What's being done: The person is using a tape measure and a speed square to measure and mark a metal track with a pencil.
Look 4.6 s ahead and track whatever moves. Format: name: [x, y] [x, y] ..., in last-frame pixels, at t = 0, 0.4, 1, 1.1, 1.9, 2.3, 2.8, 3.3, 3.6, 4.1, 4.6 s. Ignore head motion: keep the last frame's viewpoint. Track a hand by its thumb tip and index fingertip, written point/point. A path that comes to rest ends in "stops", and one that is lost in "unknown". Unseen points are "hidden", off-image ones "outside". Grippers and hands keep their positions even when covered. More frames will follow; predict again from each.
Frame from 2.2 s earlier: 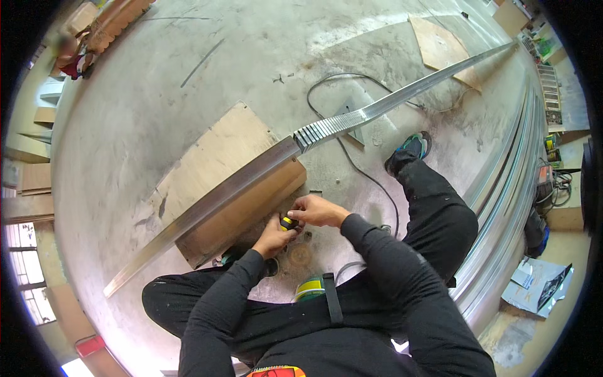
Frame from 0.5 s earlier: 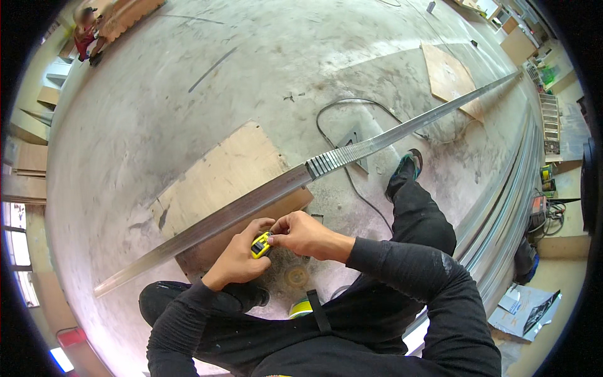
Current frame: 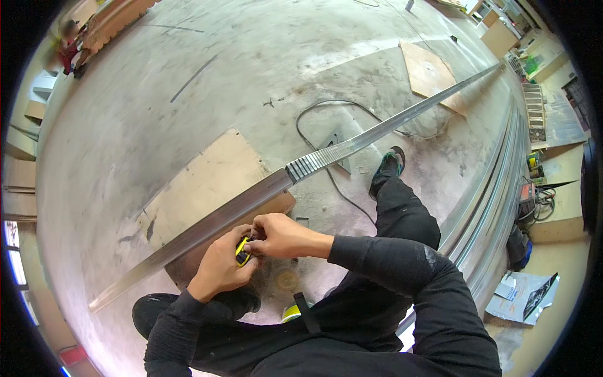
yellow and black tape measure: [244, 251] [227, 240] [183, 233] [194, 235] [192, 238] [192, 236] stops
left hand: [258, 258]/[253, 229] [236, 240]/[232, 228] [183, 233]/[183, 231] [199, 235]/[196, 233] [199, 235]/[195, 233] [201, 231]/[197, 230] [200, 228]/[196, 226] stops
right hand: [247, 249]/[260, 238] [250, 225]/[260, 219] [347, 155]/[335, 161] [322, 181]/[310, 186] [330, 157]/[324, 158] stops

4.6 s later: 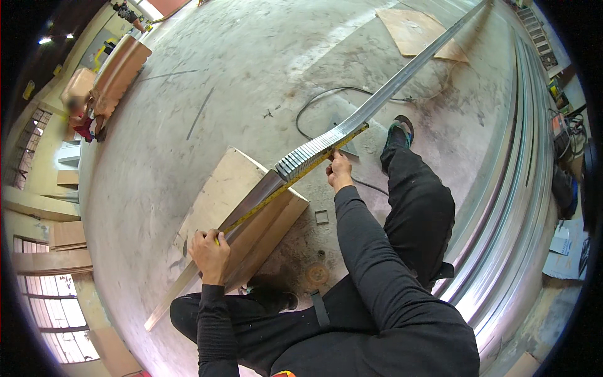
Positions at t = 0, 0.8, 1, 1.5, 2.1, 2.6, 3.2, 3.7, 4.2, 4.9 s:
left hand: [220, 235]/[218, 235] [214, 239]/[214, 243] [221, 237]/[219, 240] [232, 231]/[231, 236] [237, 236]/[232, 232] [238, 233]/[239, 221] [244, 232]/[247, 219] [248, 229]/[254, 210] stops
right hand: [337, 148]/[333, 150] [320, 138]/[323, 131] [317, 148]/[312, 138] [317, 166]/[303, 164] [319, 160]/[307, 160] [320, 159]/[309, 160] stops

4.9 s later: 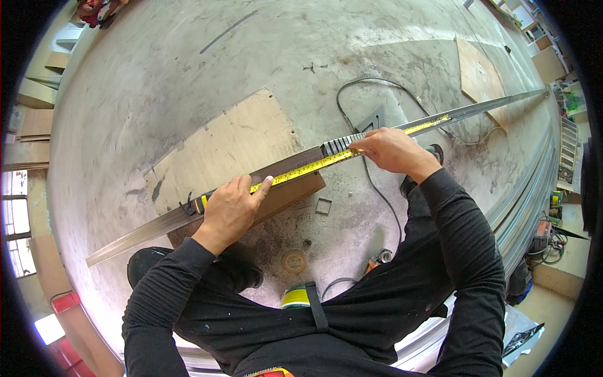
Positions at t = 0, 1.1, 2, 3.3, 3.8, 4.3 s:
small dark pencil: hidden hidden [338, 134] [330, 148] [330, 148] hidden
right hand: [368, 153]/[355, 147] [365, 150]/[363, 139] [317, 135]/[324, 133] [324, 152]/[323, 150] [323, 154]/[323, 150] [320, 142]/[320, 139]

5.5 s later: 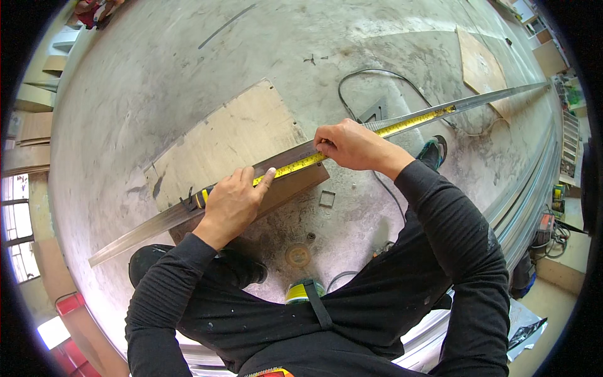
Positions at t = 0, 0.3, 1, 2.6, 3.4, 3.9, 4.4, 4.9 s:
small dark pencil: [327, 142] [326, 143] [323, 140] [321, 147] [319, 145] [319, 146] [313, 141] [314, 146]
right hand: [321, 148]/[321, 143] [320, 147]/[320, 144] [315, 146]/[313, 141] [316, 149]/[316, 146] [314, 149]/[311, 146] [314, 150]/[311, 148] [304, 145]/[303, 141] [308, 151]/[308, 151]

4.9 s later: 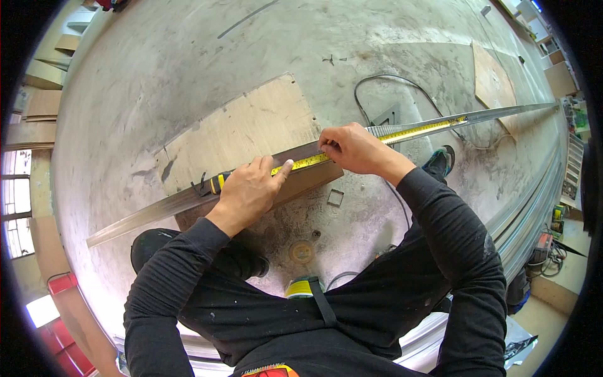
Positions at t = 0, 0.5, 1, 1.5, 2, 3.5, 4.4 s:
small dark pencil: [332, 143] [330, 144] [329, 145] [328, 146] [322, 139] [322, 134] [322, 148]
right hand: [326, 148]/[325, 147] [326, 131]/[327, 130] [323, 148]/[322, 146] [323, 149]/[322, 147] [313, 141]/[313, 137] [313, 133]/[312, 129] [315, 151]/[314, 148]

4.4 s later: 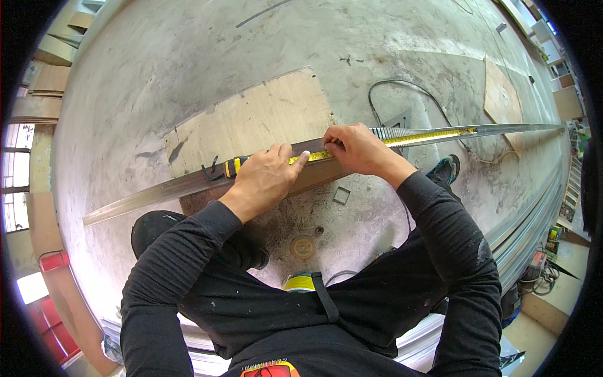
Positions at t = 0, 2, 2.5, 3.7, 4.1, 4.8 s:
yellow and black tape measure: [236, 167] [239, 166] [239, 166] [246, 158] [292, 219] hidden
small dark pencil: [336, 143] [328, 146] [325, 146] [345, 191] [349, 202] hidden
left hand: [286, 172]/[305, 153] [290, 171]/[306, 154] [290, 171]/[305, 154] [248, 167]/[256, 145] [287, 233]/[288, 212] [281, 245]/[288, 237]
right hand: [329, 146]/[328, 143] [323, 147]/[320, 144] [321, 148]/[320, 144] [422, 139]/[422, 138] [354, 185]/[356, 182] [362, 220]/[360, 220]

